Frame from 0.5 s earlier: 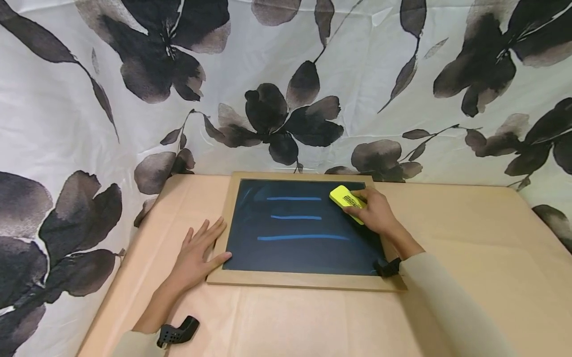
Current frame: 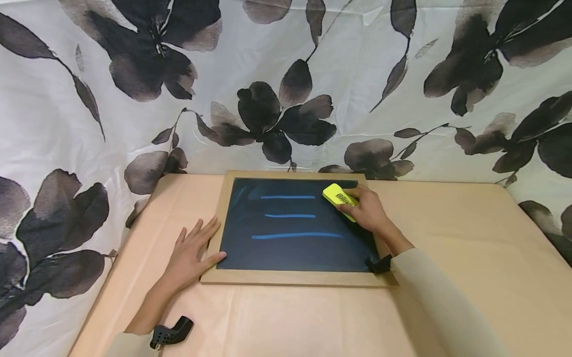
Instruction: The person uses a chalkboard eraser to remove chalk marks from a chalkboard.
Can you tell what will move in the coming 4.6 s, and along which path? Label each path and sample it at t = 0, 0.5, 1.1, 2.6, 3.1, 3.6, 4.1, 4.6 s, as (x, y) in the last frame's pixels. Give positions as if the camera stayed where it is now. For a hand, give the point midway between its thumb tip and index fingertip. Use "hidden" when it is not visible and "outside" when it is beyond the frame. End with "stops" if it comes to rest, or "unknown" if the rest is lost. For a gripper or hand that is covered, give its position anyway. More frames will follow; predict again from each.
yellow chalkboard eraser: (341, 200) (331, 197) (315, 194) (271, 191) (274, 192) (324, 193) (339, 199) (328, 197)
right hand: (348, 198) (338, 196) (322, 191) (276, 190) (281, 191) (332, 192) (350, 200) (338, 196)

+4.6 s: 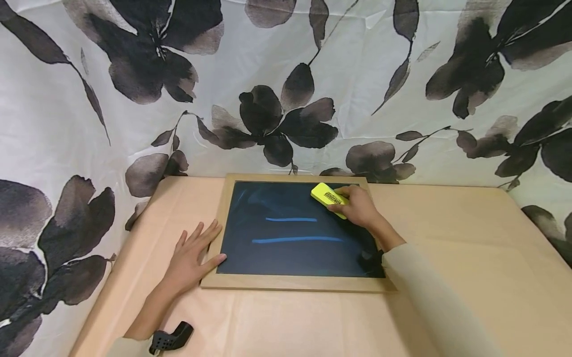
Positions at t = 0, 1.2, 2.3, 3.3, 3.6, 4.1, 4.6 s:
yellow chalkboard eraser: (330, 199) (276, 195) (275, 204) (346, 210) (344, 211) (324, 211) (304, 209)
right hand: (340, 199) (285, 196) (284, 204) (354, 212) (351, 212) (331, 211) (310, 210)

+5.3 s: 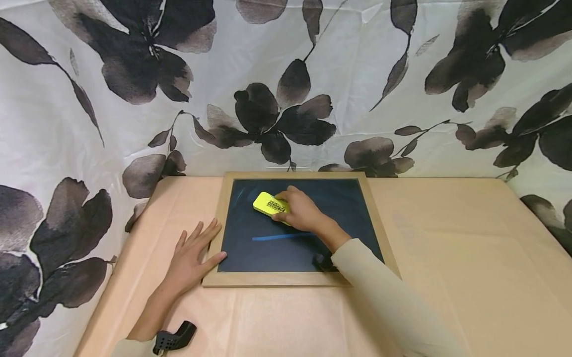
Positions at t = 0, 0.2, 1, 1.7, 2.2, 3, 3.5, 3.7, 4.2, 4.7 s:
yellow chalkboard eraser: (273, 206) (270, 206) (327, 209) (318, 210) (290, 209) (272, 209) (271, 218) (289, 217) (347, 226) (348, 225)
right hand: (280, 208) (278, 208) (334, 209) (325, 211) (297, 210) (279, 211) (279, 219) (296, 219) (353, 228) (358, 227)

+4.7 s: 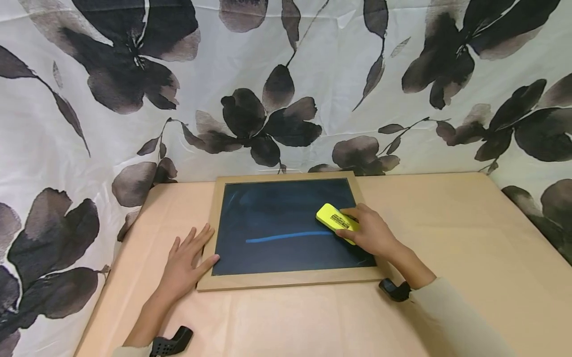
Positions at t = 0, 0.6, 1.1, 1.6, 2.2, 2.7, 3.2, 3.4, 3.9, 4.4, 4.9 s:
yellow chalkboard eraser: (338, 222) (343, 221) (331, 223) (314, 224) (293, 226) (268, 230) (249, 234) (245, 237) (255, 240) (300, 232) (339, 228)
right hand: (347, 223) (351, 222) (338, 224) (320, 225) (298, 228) (274, 232) (255, 236) (252, 239) (262, 243) (307, 234) (346, 230)

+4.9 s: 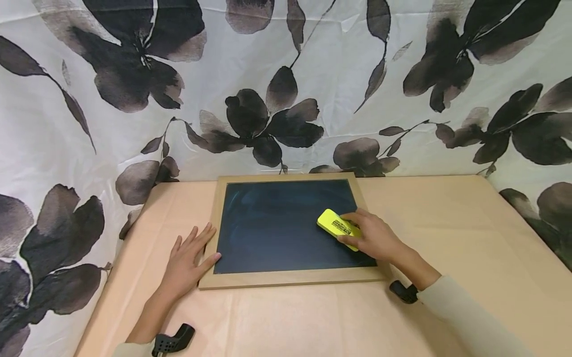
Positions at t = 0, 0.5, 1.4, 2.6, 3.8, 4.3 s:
yellow chalkboard eraser: (340, 228) (347, 227) (343, 228) (274, 232) (244, 260) (280, 251)
right hand: (347, 230) (354, 228) (347, 229) (277, 232) (247, 261) (284, 252)

